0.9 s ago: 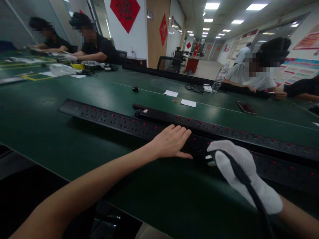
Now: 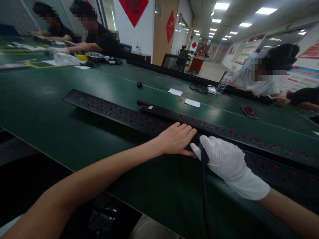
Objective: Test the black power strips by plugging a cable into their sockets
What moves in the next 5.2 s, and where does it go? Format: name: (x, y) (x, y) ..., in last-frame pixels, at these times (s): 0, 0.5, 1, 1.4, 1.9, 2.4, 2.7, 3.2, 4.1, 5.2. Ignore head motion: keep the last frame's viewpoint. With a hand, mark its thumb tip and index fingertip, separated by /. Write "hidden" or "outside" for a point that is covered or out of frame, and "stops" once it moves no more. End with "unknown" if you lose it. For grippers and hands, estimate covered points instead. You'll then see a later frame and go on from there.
long black power strip: (197, 141) (198, 143) (197, 143) (196, 144) (197, 144) (196, 143) (196, 144) (193, 142) (201, 147) (195, 145)
black plug with cable: (204, 154) (205, 153) (203, 152) (205, 152) (204, 152) (204, 152) (203, 152) (205, 154) (220, 162) (215, 147)
right hand: (196, 147)/(203, 143) (197, 149)/(201, 142) (198, 147)/(201, 142) (198, 148)/(202, 142) (198, 148)/(202, 143) (198, 149)/(201, 141) (198, 148)/(200, 141) (199, 146)/(201, 143) (212, 153)/(214, 147) (204, 140)/(212, 139)

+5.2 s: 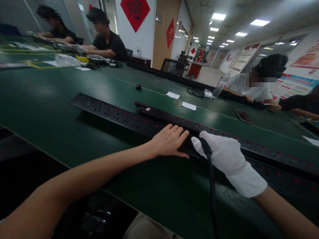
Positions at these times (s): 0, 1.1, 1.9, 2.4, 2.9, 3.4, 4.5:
black plug with cable: (206, 147) (196, 153) stops
right hand: (197, 140)/(204, 140) (190, 148)/(195, 145) stops

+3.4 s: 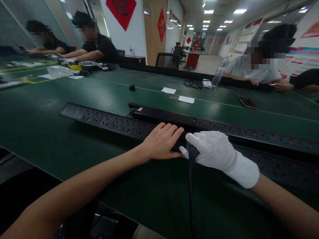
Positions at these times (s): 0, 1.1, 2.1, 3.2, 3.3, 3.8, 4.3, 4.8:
long black power strip: (183, 142) (183, 142) (183, 142) (187, 140) (188, 140) (183, 137) (172, 135) (171, 135)
black plug with cable: (192, 151) (192, 151) (192, 151) (206, 133) (209, 136) (211, 135) (179, 132) (178, 140)
left hand: (185, 154)/(183, 130) (184, 153)/(183, 130) (185, 153)/(183, 130) (187, 154)/(182, 127) (187, 154)/(183, 127) (172, 148)/(168, 126) stops
right hand: (185, 146)/(193, 143) (185, 147)/(192, 143) (185, 147)/(192, 143) (196, 129)/(198, 130) (197, 132)/(200, 133) (199, 129)/(201, 129) (173, 130)/(179, 127) (174, 149)/(176, 124)

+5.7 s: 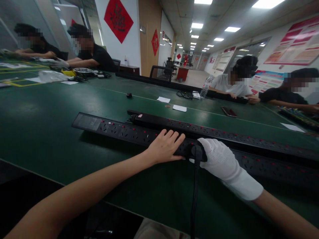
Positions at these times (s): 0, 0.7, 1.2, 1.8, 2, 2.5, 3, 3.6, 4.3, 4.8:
long black power strip: (187, 148) (180, 150) (181, 149) (185, 150) stops
black plug with cable: (197, 153) (197, 162) stops
right hand: (196, 158)/(201, 142) (188, 153)/(191, 149) (188, 153)/(192, 150) (190, 149)/(195, 149) stops

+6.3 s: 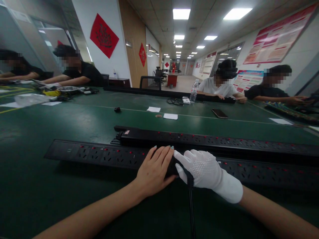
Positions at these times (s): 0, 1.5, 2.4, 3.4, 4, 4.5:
long black power strip: (173, 166) (176, 162) (168, 160) (168, 161) (170, 162) (178, 162)
black plug with cable: (189, 178) (201, 175) (176, 172) (175, 172) (178, 165) (194, 165)
left hand: (175, 172)/(175, 149) (173, 173)/(166, 151) (172, 172)/(165, 152) (171, 172)/(166, 151) (169, 171)/(171, 145) (173, 171)/(175, 147)
right hand: (179, 164)/(174, 151) (186, 163)/(187, 163) (167, 161)/(175, 160) (168, 168)/(172, 159) (182, 167)/(176, 150) (190, 172)/(189, 151)

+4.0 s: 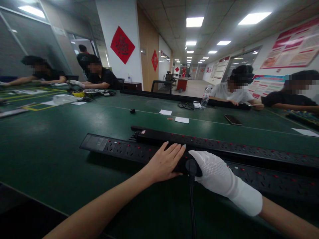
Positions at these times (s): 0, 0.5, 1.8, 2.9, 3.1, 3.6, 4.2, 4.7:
long black power strip: (184, 163) (192, 164) (190, 164) stops
black plug with cable: (192, 167) (207, 169) (207, 174) stops
left hand: (182, 172)/(186, 147) (187, 172)/(189, 149) stops
right hand: (195, 169)/(190, 152) (204, 174)/(203, 154) (196, 166)/(199, 162) (196, 165)/(193, 152) stops

